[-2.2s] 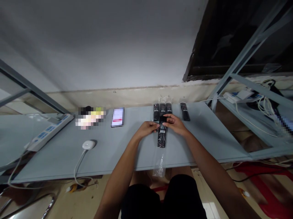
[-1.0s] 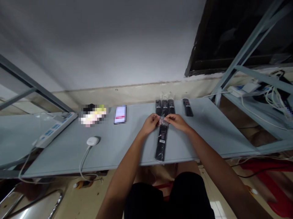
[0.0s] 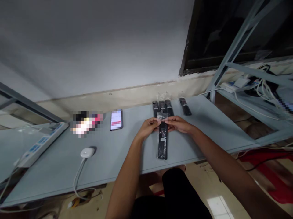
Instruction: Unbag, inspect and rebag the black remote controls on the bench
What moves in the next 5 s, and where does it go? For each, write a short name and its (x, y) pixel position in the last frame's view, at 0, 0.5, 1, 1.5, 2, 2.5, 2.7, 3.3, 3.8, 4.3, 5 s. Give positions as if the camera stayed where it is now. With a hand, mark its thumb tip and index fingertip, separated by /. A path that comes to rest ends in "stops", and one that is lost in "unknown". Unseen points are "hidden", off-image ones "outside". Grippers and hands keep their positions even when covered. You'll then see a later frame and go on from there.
black remote control: (163, 141) (163, 141) (170, 132) (177, 109) hidden hidden hidden (178, 105) stops
clear plastic bag: (163, 137) (163, 138) (170, 130) (176, 107) hidden hidden hidden (177, 104) stops
black remote control: (169, 108) (169, 108) (169, 108) (169, 108) (171, 111) (169, 107) (168, 110) (159, 114) (162, 119) (168, 124) (178, 111)
clear plastic bag: (169, 106) (169, 106) (169, 106) (169, 106) (171, 111) (169, 105) (167, 109) (158, 113) (151, 117) (148, 126) (144, 127)
left hand: (162, 122)/(161, 122) (158, 118)/(159, 121) (161, 120)/(157, 117) (159, 120)/(158, 120) (158, 121)/(159, 120) (161, 120)/(160, 118) (163, 118)/(159, 114) (141, 109)/(142, 106) (131, 108)/(127, 104) (163, 129)/(167, 119) (156, 127)/(158, 118)
right hand: (165, 122)/(162, 122) (165, 123)/(164, 123) (166, 122)/(165, 117) (173, 102)/(173, 100) (166, 108)/(169, 106) (164, 104)/(167, 104) (166, 107)/(167, 106) (169, 107)/(165, 111) (169, 120)/(164, 115) (170, 123)/(164, 119) (178, 103)/(179, 103)

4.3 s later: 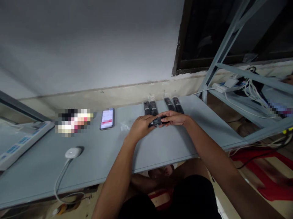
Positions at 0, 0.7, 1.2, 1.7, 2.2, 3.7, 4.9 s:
black remote control: (157, 122) (166, 109) (159, 108) (153, 108) (151, 118) (146, 116) (147, 116)
clear plastic bag: (138, 125) (135, 126) (137, 128) (142, 132) (147, 131) stops
left hand: (155, 128)/(158, 118) (148, 126)/(149, 117) (154, 129)/(156, 121) (158, 127)/(157, 116) (151, 122)/(153, 115) (138, 121)/(140, 115) (138, 121)/(141, 114)
right hand: (161, 122)/(156, 118) (169, 102)/(170, 102) (159, 115)/(161, 110) (159, 111)/(160, 107) (155, 119)/(153, 113) (159, 114)/(158, 109) (161, 117)/(158, 110)

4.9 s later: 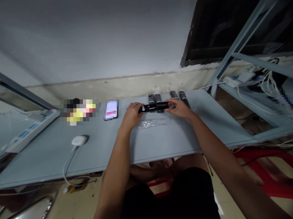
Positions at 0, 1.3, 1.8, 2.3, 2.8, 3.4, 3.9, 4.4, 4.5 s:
black remote control: (153, 107) (153, 107) (154, 108) (154, 108) (153, 106) (159, 110) (161, 111) stops
left hand: (142, 113)/(145, 106) (143, 113)/(146, 107) (143, 113)/(146, 107) (142, 113)/(146, 107) (145, 112)/(147, 105) (153, 115)/(158, 107) (155, 115)/(162, 108) (157, 116)/(163, 110) (158, 116)/(164, 109)
right hand: (166, 110)/(163, 103) (165, 111)/(163, 104) (165, 111)/(164, 104) (165, 110)/(163, 104) (168, 98)/(167, 104) (162, 105)/(167, 111) (164, 104)/(166, 111) (164, 107)/(165, 113) (163, 107)/(164, 112)

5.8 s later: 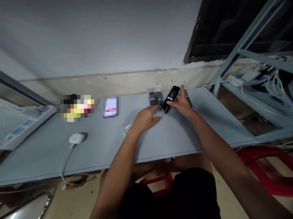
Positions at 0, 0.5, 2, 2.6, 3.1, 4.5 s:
black remote control: (170, 99) (165, 98) (162, 113) (164, 133) (161, 132) (162, 130)
clear plastic bag: (144, 122) (141, 121) (165, 134) (165, 136) (161, 130) (161, 126)
left hand: (159, 118)/(160, 106) (156, 110)/(152, 100) (160, 109)/(159, 112) (159, 110)/(159, 112) (157, 107)/(155, 109) (158, 106)/(155, 108)
right hand: (167, 102)/(182, 85) (161, 104)/(176, 85) (163, 107)/(161, 96) (162, 109)/(161, 115) (161, 111)/(157, 110) (160, 106)/(159, 109)

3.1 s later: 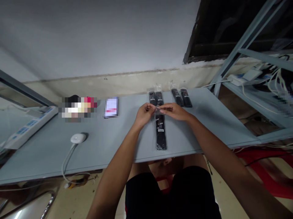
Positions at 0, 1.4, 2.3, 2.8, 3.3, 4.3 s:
black remote control: (161, 131) (161, 130) (159, 127) (161, 126) (171, 105) (169, 94)
clear plastic bag: (161, 130) (160, 126) (159, 124) (161, 123) (171, 103) (169, 93)
clear plastic bag: (159, 97) (159, 97) (159, 97) (159, 97) (159, 97) (155, 102)
left hand: (157, 107)/(155, 109) (158, 106)/(155, 108) (155, 109)/(155, 108) (160, 115)/(156, 108) (156, 109)/(157, 107) (155, 111)/(157, 110)
right hand: (160, 111)/(157, 110) (160, 106)/(159, 109) (160, 109)/(159, 107) (159, 113)/(159, 110) (168, 98)/(170, 94) (157, 97)/(159, 94)

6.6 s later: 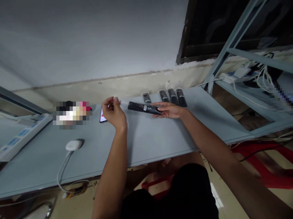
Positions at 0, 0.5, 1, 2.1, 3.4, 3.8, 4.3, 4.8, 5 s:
black remote control: (145, 108) (146, 107) (148, 104) (151, 111) (170, 99) (160, 102) (151, 101) (152, 108) (152, 107)
clear plastic bag: (139, 107) (138, 105) (138, 104) (137, 119) (138, 117) (138, 117) (140, 117) stops
left hand: (115, 96)/(113, 100) (117, 96)/(116, 98) (116, 97)/(115, 98) (150, 117)/(152, 107) (146, 117)/(149, 112) (150, 117)/(151, 113) (154, 114)/(155, 109) (149, 112)/(155, 105) (147, 111)/(153, 104)
right hand: (157, 110)/(151, 105) (158, 109)/(156, 104) (160, 102)/(159, 99) (155, 108)/(156, 106) (181, 82)/(180, 84) (157, 105)/(159, 95) (154, 107)/(155, 102) stops

